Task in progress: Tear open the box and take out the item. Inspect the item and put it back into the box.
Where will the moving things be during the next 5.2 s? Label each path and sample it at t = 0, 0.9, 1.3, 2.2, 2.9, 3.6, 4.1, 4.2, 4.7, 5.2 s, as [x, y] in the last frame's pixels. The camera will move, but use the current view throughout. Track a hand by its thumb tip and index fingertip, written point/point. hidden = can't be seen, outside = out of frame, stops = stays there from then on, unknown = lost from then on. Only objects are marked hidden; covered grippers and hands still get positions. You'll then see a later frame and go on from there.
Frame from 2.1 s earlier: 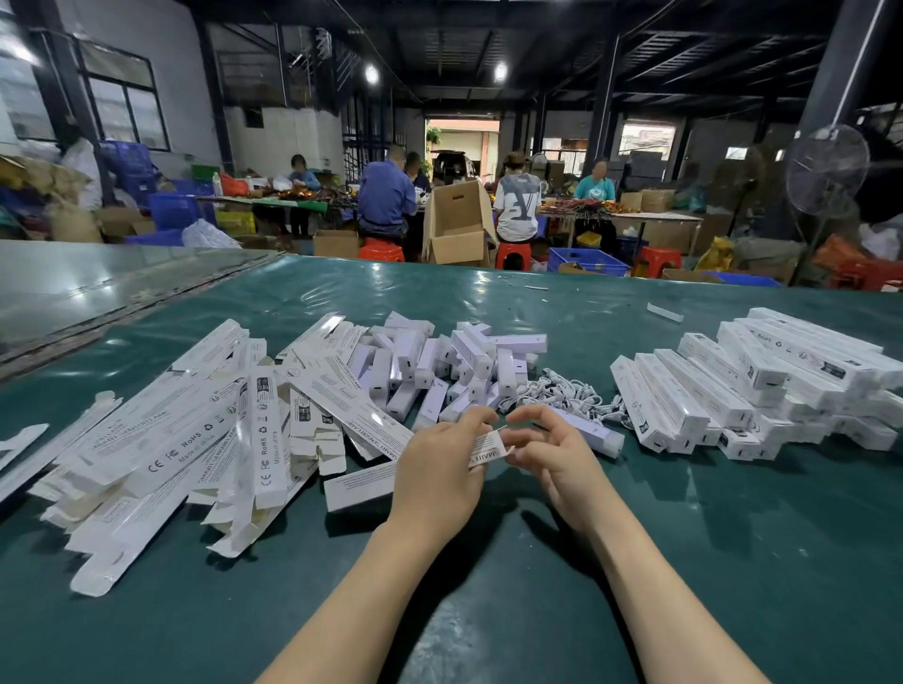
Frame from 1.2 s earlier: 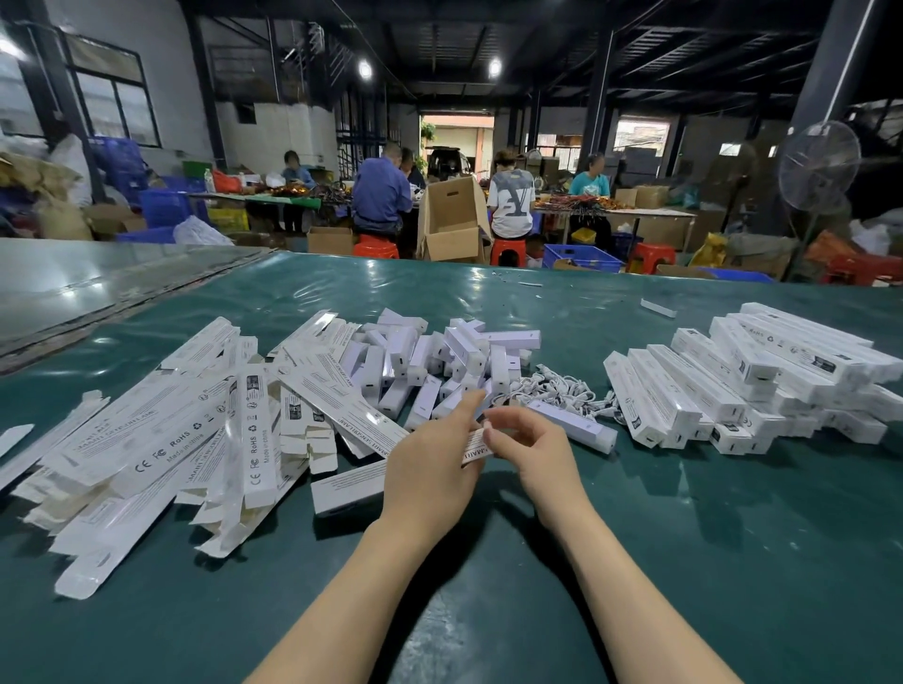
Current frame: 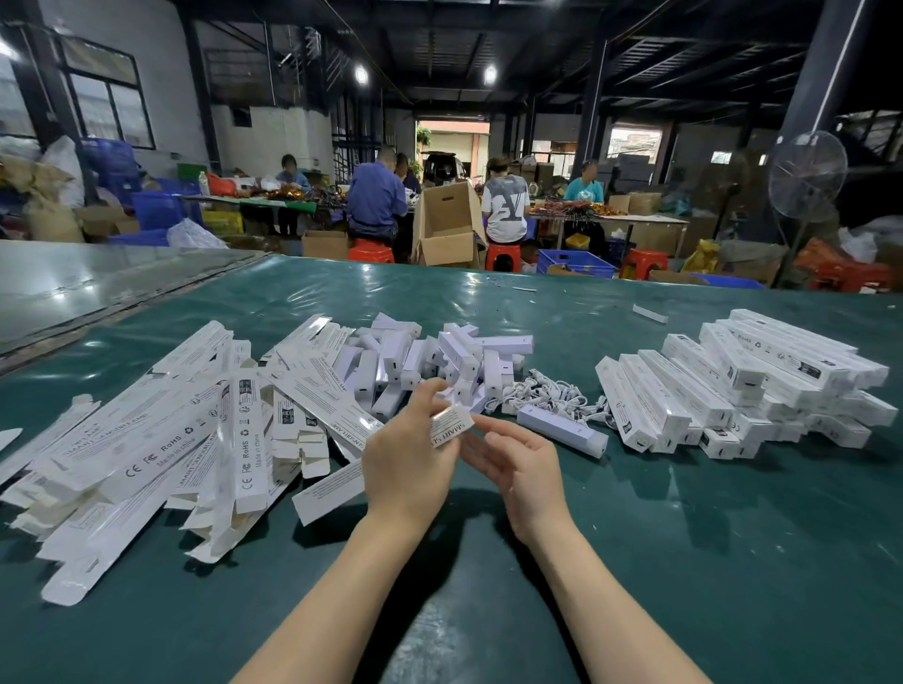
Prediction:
long white printed box: [384, 464] [577, 356] [697, 367] stops
long white printed box: [333, 406] [333, 406] [333, 406] [333, 406] [339, 415] [358, 417] [366, 418] [376, 410] [459, 428] [505, 413]
left hand: [454, 423]/[444, 379] [508, 478]/[476, 392] [509, 479]/[484, 398] [500, 480]/[487, 401] [401, 453]/[392, 431] [464, 459]/[484, 436] [449, 466]/[455, 415] [443, 466]/[453, 394] [449, 436]/[460, 411] [466, 439]/[465, 423]
right hand: [478, 442]/[461, 417] [603, 397]/[617, 383] [713, 402]/[720, 390] [653, 417]/[663, 398] [541, 446]/[528, 440] [455, 452]/[440, 439] [453, 458]/[444, 449] [482, 440]/[472, 435] [465, 436]/[445, 402] [525, 400]/[519, 398]

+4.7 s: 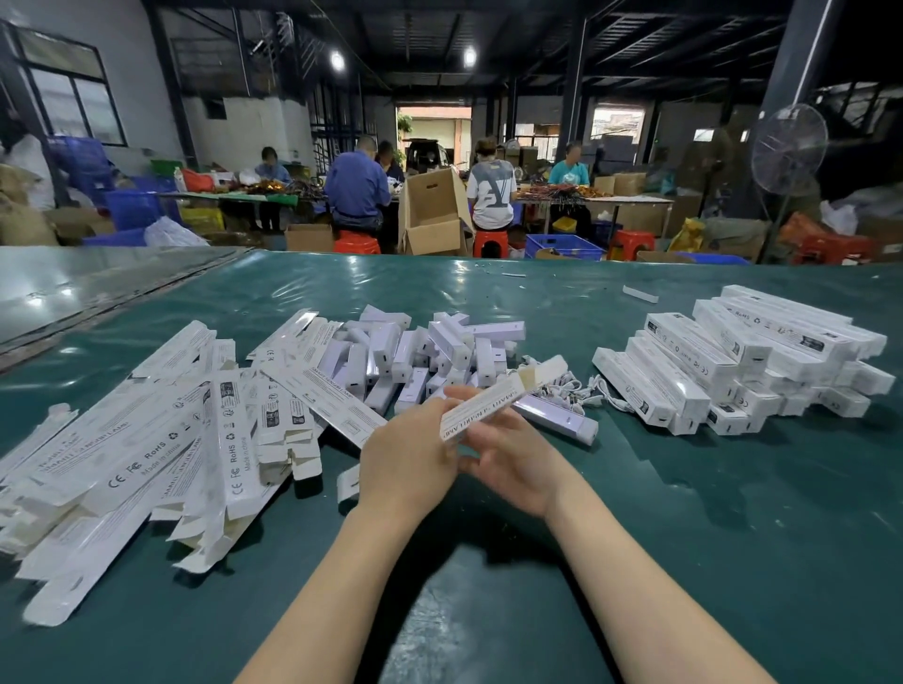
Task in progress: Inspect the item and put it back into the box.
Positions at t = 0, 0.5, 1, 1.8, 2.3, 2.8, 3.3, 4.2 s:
long white printed box: [454, 420] [500, 402] [520, 399] [513, 414] [532, 404] stops
left hand: [444, 427]/[454, 402] [461, 430]/[460, 413] [444, 413]/[435, 402] [456, 436]/[462, 422] [451, 427]/[451, 422] [453, 419]/[449, 417] [424, 411]/[414, 404] [421, 393]/[416, 402]
right hand: [461, 427]/[438, 394] [520, 387]/[514, 385] [523, 385]/[523, 388] [518, 403]/[528, 394] [551, 391]/[536, 389] [537, 380]/[534, 388] [528, 432]/[521, 398] [523, 424]/[517, 389]

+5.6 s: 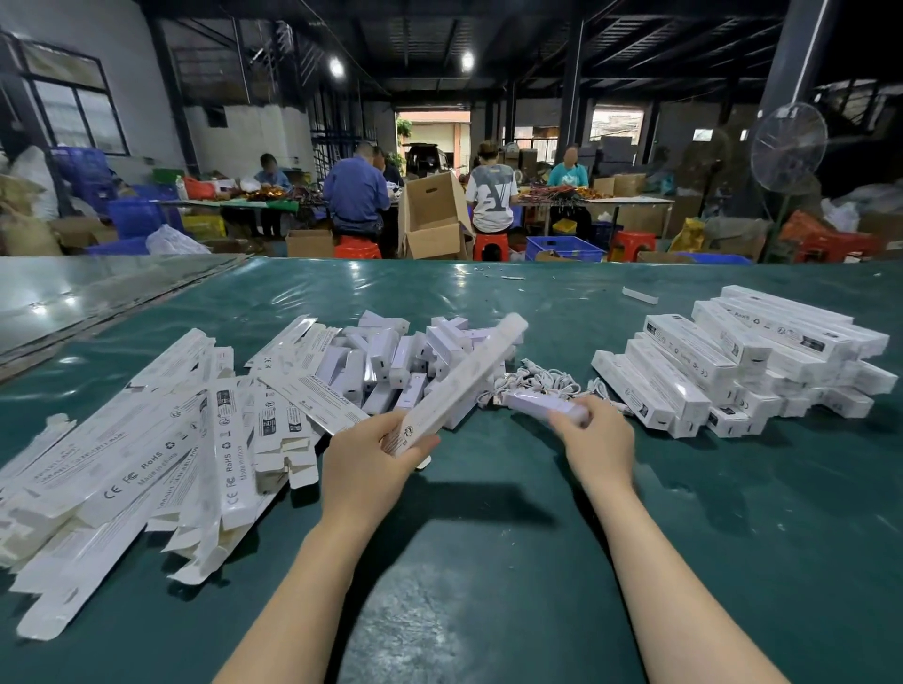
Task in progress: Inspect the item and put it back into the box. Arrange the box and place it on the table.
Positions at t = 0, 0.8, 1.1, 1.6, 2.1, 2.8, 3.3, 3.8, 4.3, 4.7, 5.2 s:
long white printed box: [459, 384] [481, 433] [484, 440] [479, 434] [473, 432] [442, 426] [489, 439] [477, 437] [462, 431] [469, 435] [473, 442]
lavender rectangular device: [547, 408] [583, 396] [590, 394] [594, 377] hidden hidden hidden hidden hidden hidden hidden
coiled white cable: hidden hidden hidden [598, 397] [598, 397] [592, 391] [575, 399] [554, 398] [530, 388] [542, 392] [545, 395]
left hand: [441, 431]/[426, 434] [463, 481]/[458, 463] [465, 486]/[464, 468] [464, 478]/[464, 466] [465, 460]/[458, 445] [446, 433]/[435, 429] [474, 448]/[475, 434] [455, 443]/[472, 444] [441, 431]/[452, 432] [446, 440]/[459, 435] [452, 444]/[465, 436]
right hand: [557, 407]/[562, 412] [612, 363]/[589, 374] [616, 365]/[588, 375] [619, 360]/[604, 356] [535, 372]/[509, 380] [603, 414]/[604, 400] [581, 396]/[563, 396] [556, 381]/[557, 381] [526, 398]/[532, 387] [543, 396]/[535, 384] [540, 407]/[548, 376]

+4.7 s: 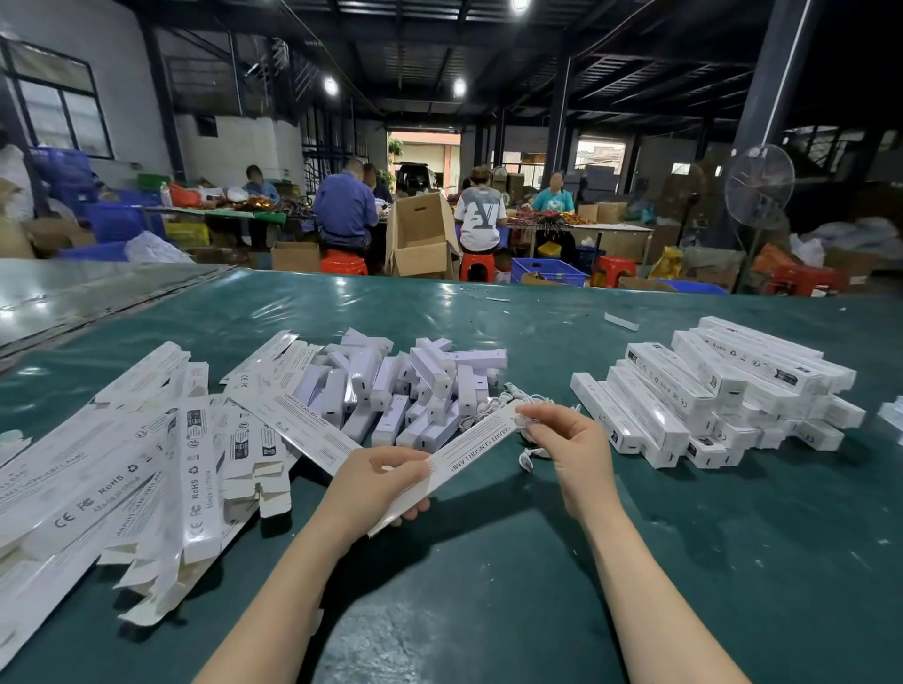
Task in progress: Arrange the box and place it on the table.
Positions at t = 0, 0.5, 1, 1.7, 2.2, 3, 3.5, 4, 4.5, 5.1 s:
left hand: [425, 468]/[438, 463] [431, 472]/[445, 464] [441, 478]/[447, 468] [438, 469]/[445, 462] [427, 475]/[443, 463] [434, 477]/[450, 462] [442, 475]/[450, 464] [430, 472]/[445, 461] [438, 474]/[447, 460] [427, 465]/[446, 461]
right hand: [525, 424]/[517, 412] [522, 435]/[530, 404] [516, 440]/[525, 414] [516, 429]/[521, 421] [509, 445]/[504, 420] [510, 414]/[511, 421] [514, 423]/[535, 402] [507, 409]/[495, 413] [512, 417]/[506, 410] [510, 409]/[497, 394]

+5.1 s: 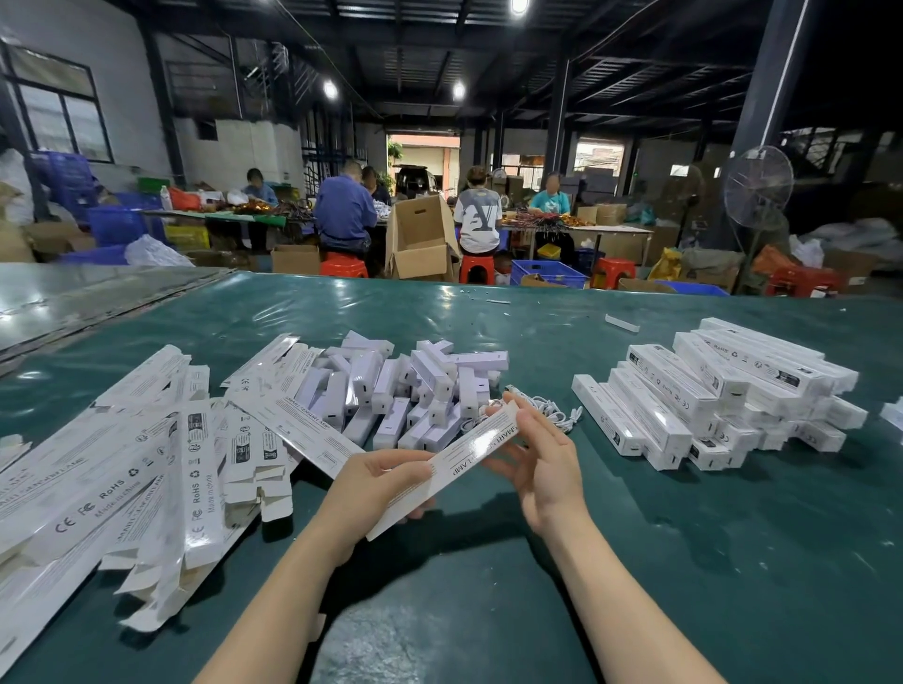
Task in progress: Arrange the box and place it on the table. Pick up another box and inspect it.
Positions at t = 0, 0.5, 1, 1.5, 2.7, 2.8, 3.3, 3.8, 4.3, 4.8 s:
long white printed box: [446, 468] [444, 468] [448, 465] [440, 476] [647, 376] stops
long white printed box: [302, 430] [302, 430] [302, 430] [302, 430] [311, 434] [311, 435] [461, 389] [494, 435] [498, 435] [507, 446]
left hand: [427, 468]/[446, 464] [428, 467]/[441, 464] [435, 459]/[445, 457] [429, 467]/[438, 473] [383, 475]/[370, 437] [382, 471]/[375, 440] [451, 480]/[467, 474] [479, 503]/[465, 462] [468, 485]/[455, 454] [472, 496]/[470, 464]
right hand: [510, 411]/[497, 397] [498, 415]/[494, 394] [491, 423]/[501, 399] [508, 432]/[500, 400] [503, 457]/[487, 447] [505, 452]/[488, 443] [452, 430]/[427, 435] [448, 455]/[448, 442] [490, 418]/[467, 433] [523, 408]/[504, 420]

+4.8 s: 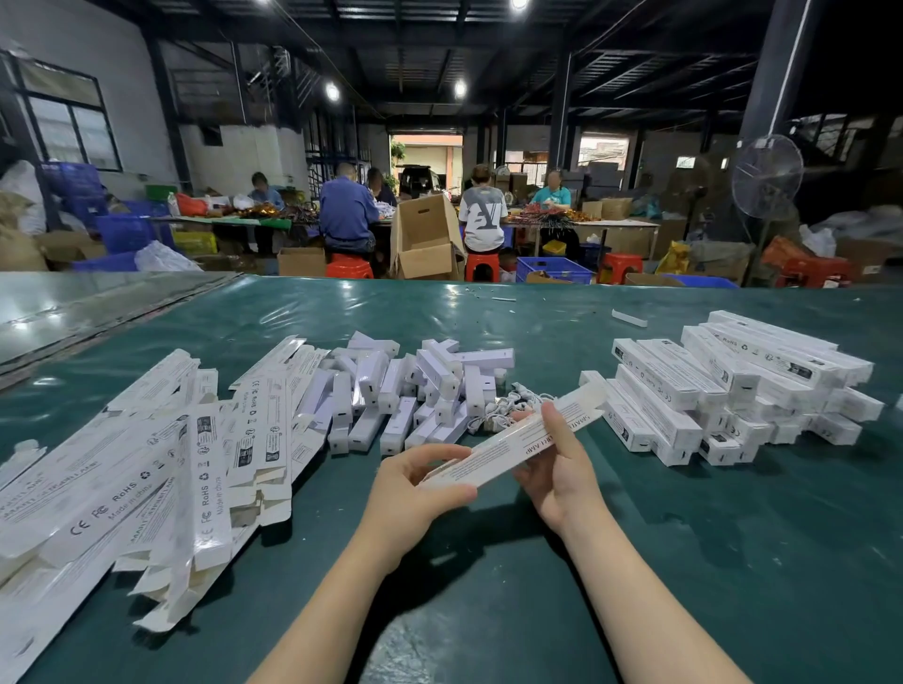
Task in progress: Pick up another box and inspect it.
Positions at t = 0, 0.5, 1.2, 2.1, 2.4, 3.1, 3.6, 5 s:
long white printed box: [515, 443] [499, 461] [525, 479] [514, 446] [529, 435] [520, 441] [524, 436] [536, 436]
left hand: [481, 493]/[478, 461] [451, 464]/[436, 436] [509, 532]/[508, 490] [475, 495]/[479, 467] [451, 487]/[458, 446] [460, 477]/[457, 465] [450, 461]/[449, 451] [432, 452]/[430, 432]
right hand: [530, 405]/[512, 417] [558, 398]/[548, 409] [589, 396]/[560, 411] [499, 426]/[488, 444] [544, 404]/[521, 421] [554, 426]/[503, 421] [542, 454]/[502, 417] [500, 443]/[494, 429]

